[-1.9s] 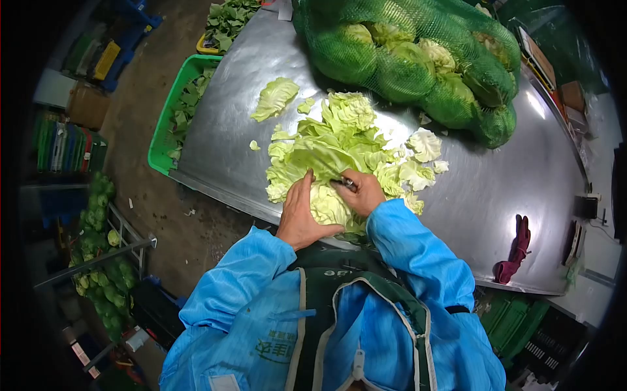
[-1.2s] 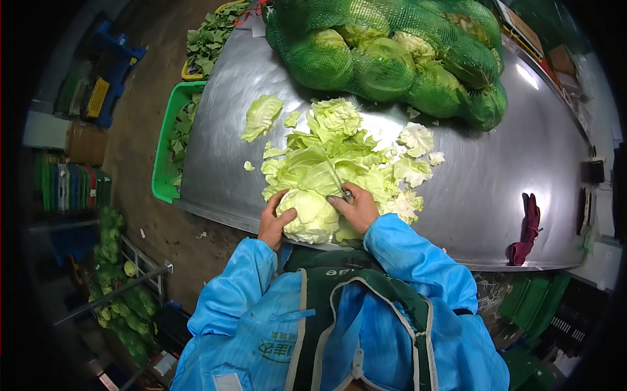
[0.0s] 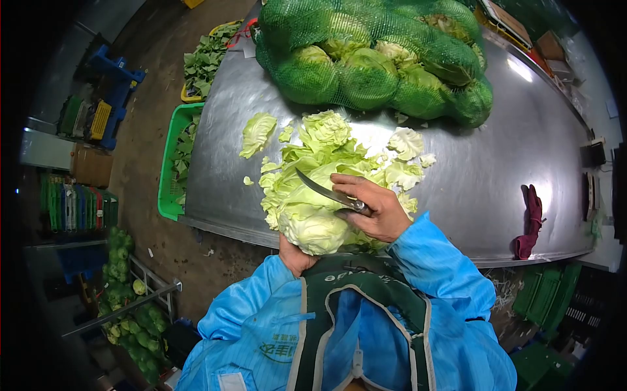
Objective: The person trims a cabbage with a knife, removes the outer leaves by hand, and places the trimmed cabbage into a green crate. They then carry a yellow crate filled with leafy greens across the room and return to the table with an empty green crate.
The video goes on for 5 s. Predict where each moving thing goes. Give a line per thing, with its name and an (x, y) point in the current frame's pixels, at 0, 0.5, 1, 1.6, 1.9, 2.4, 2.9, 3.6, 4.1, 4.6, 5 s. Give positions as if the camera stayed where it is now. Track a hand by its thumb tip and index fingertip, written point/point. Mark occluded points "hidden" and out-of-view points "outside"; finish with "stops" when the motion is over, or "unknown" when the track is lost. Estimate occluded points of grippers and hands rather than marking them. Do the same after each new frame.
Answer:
pale green cabbage: (315, 221) (311, 205) (299, 204) (313, 201) (316, 204) (332, 220) (328, 211) (331, 214) (308, 199) (328, 202) (323, 226)
curved knife: (330, 194) (395, 148) (356, 185) (362, 169) (380, 168) (393, 167) (348, 196) (363, 190) (400, 179) (376, 153) (393, 173)
left hand: (289, 209)/(318, 203) (274, 205)/(304, 192) (268, 216)/(278, 176) (299, 212)/(288, 175) (288, 212)/(293, 178) (291, 204)/(319, 198) (287, 193)/(322, 190) (299, 197)/(331, 194) (290, 194)/(316, 183) (290, 203)/(301, 172) (286, 210)/(312, 203)
right hand: (344, 216)/(338, 188) (385, 171)/(387, 164) (333, 200)/(338, 172) (360, 180)/(361, 169) (369, 180)/(378, 160) (386, 168)/(387, 168) (363, 221)/(359, 186) (380, 204)/(377, 192) (388, 196)/(396, 160) (355, 181)/(350, 176) (376, 181)/(383, 169)

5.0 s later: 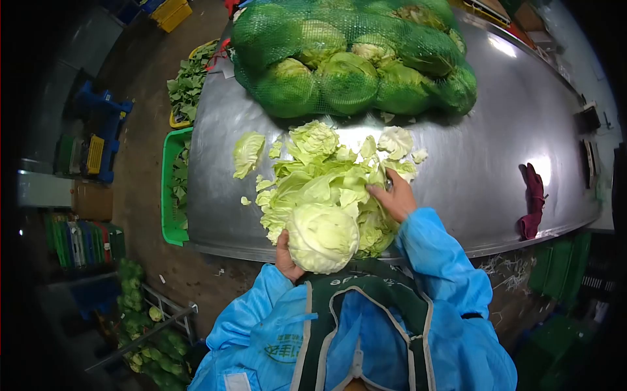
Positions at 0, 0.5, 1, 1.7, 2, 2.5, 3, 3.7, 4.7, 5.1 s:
pale green cabbage: (322, 238) (304, 223) (299, 212) (280, 220) (257, 211) (279, 221) (224, 241) (415, 168) (557, 176) (581, 176)
curved knife: (384, 176) (324, 189) (317, 216) (383, 158) (317, 191) (309, 192) (376, 146) (360, 158) (508, 150) (528, 150)
pile of loose cabbage leaves: (325, 181) (325, 181) (325, 181) (325, 181) (325, 181) (325, 181) (325, 181) (325, 181) (329, 170) (284, 181)
left hand: (283, 228)/(309, 216) (274, 213)/(306, 201) (303, 217)/(320, 204) (278, 210)/(304, 194) (251, 204)/(284, 186) (261, 204)/(291, 191) (243, 210)/(273, 190) (311, 184)/(328, 166) (418, 204)/(418, 178) (364, 201)/(361, 176)
right hand: (367, 187)/(374, 173) (324, 223)/(332, 187) (338, 231)/(339, 187) (381, 156)/(375, 157) (327, 223)/(331, 168) (330, 208)/(323, 180) (362, 177)/(361, 179) (353, 196)/(365, 153) (552, 191)/(542, 184) (517, 145)/(511, 146)

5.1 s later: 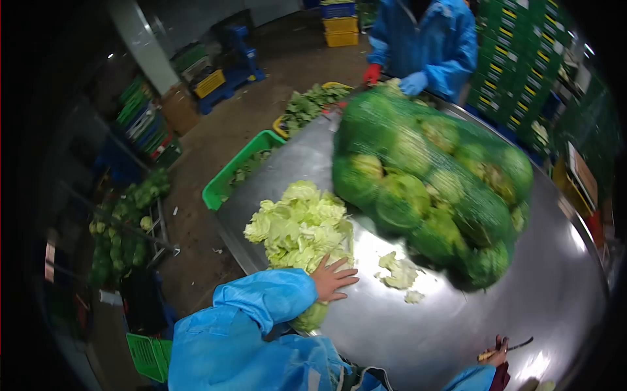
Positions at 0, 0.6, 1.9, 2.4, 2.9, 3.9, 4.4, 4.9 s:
curved knife: (509, 348) (405, 337) (406, 197) (386, 262) (332, 251) (290, 244) (289, 233) (307, 231)
round green cabbage: (403, 202) (403, 202) (372, 217) (373, 231) (304, 235) (271, 225) (276, 219) (270, 215)
pile of loose cabbage leaves: (302, 230) (254, 155) (243, 172) stops
cabbage stem slice: hidden hidden hidden hidden hidden hidden (281, 193) (299, 202)
left hand: (337, 289)/(351, 271) (265, 167)/(267, 153) (353, 243)/(367, 221) (369, 237)/(383, 216) (271, 245)/(273, 222) (264, 238)/(254, 204) (270, 231)/(265, 194) (260, 225)/(261, 190)
right hand: (503, 338)/(499, 336) (404, 328)/(401, 330) (391, 205)/(404, 203) (383, 258)/(391, 250) (314, 257)/(328, 248) (278, 265)/(285, 264) (282, 254)/(291, 253) (299, 246)/(307, 242)

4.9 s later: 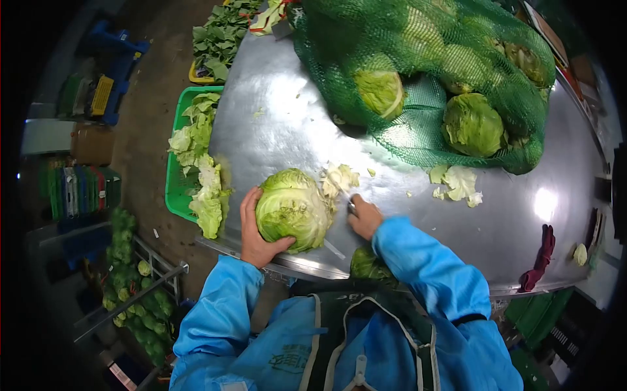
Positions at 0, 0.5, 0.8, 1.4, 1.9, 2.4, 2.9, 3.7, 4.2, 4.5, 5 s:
curved knife: (341, 192) (328, 215) (330, 193) (294, 196) (313, 198) (323, 191) (351, 173) (309, 195) (352, 160) (388, 174) (308, 197)
round green cabbage: (293, 210) (305, 211) (304, 206) (278, 224) (307, 211) (319, 210) (323, 202) (303, 210) (317, 200) (295, 207) (311, 213)
left hand: (295, 236)/(260, 190) (313, 238)/(276, 193) (307, 231)/(274, 184) (276, 233)/(241, 202) (304, 219)/(276, 188) (321, 217)/(285, 181) (323, 209)/(293, 175) (311, 222)/(269, 190) (324, 214)/(284, 179) (291, 222)/(262, 179) (314, 218)/(280, 184)
right hand: (345, 217)/(349, 204) (337, 249)/(345, 236) (330, 221)/(341, 209) (306, 218)/(316, 200) (333, 216)/(341, 177) (341, 207)/(348, 170) (351, 178)/(357, 159) (333, 210)/(343, 175) (353, 172)/(360, 152) (394, 187)/(397, 175) (332, 209)/(330, 172)

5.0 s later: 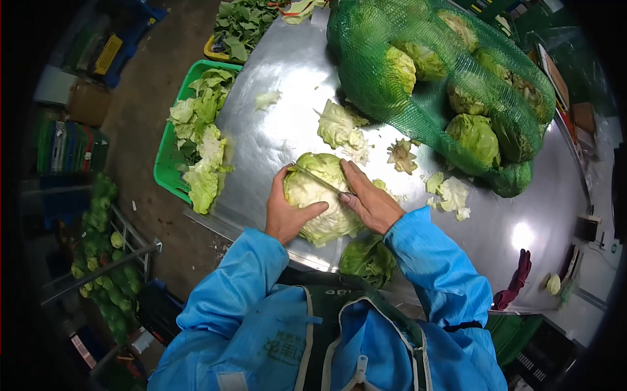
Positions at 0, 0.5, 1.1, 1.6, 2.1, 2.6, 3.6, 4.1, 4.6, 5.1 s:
curved knife: (320, 182) (369, 149) (348, 191) (343, 166) (390, 205) (347, 182) (346, 161) (352, 168) (344, 164) (324, 165)
round green cabbage: (320, 197) (333, 196) (332, 194) (333, 186) (311, 192) (319, 190) (305, 198) (304, 199) (309, 204) (323, 209)
left hand: (323, 203)/(292, 165) (332, 200)/(311, 158) (333, 217)/(301, 165) (338, 209)/(312, 157) (317, 219)/(283, 165) (334, 222)/(302, 172) (308, 227)/(275, 182) (315, 219)/(279, 178) (317, 236)/(273, 189) (327, 234)/(300, 185)
right hand: (343, 196)/(345, 161) (371, 160)/(373, 148) (365, 205)/(378, 172) (361, 181)/(367, 160) (391, 213)/(396, 197) (352, 184)/(360, 164) (331, 173)/(340, 171) (324, 183)/(346, 153) (333, 178)/(345, 178) (323, 195)/(335, 172)

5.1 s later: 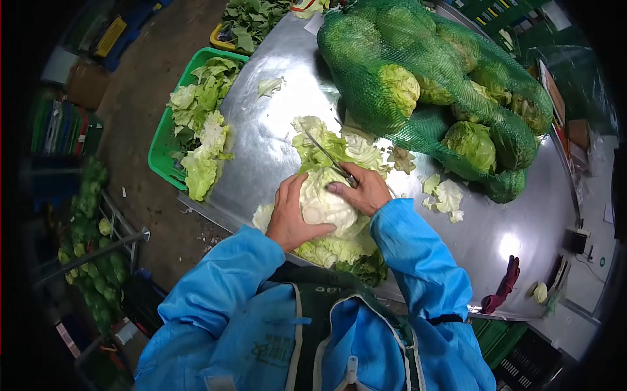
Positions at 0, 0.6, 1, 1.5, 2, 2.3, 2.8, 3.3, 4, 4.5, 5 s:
curved knife: (330, 157) (334, 163) (350, 141) (354, 166) (300, 189) (319, 169) (310, 167) (361, 177) (317, 198) (321, 186) (369, 130)
round green cabbage: (326, 200) (331, 209) (330, 208) (328, 209) (292, 206) (299, 202) (288, 194) (268, 189) (312, 189) (317, 182) (317, 184)
left hand: (328, 226)/(304, 175) (331, 235)/(310, 180) (325, 236)/(307, 180) (327, 236)/(310, 180) (297, 221)/(272, 180) (312, 231)/(297, 175) (289, 219)/(272, 167) (255, 192)/(248, 159) (279, 172)/(308, 180) (290, 165)/(313, 178) (289, 175)/(306, 182)
right hand: (328, 186)/(339, 166) (328, 194)/(340, 165) (336, 164)/(343, 153) (333, 173)/(343, 161) (303, 215)/(323, 176) (318, 194)/(324, 181) (302, 197)/(324, 171) (333, 183)/(353, 157) (332, 222)/(341, 183) (339, 204)/(346, 165) (374, 148)/(370, 141)

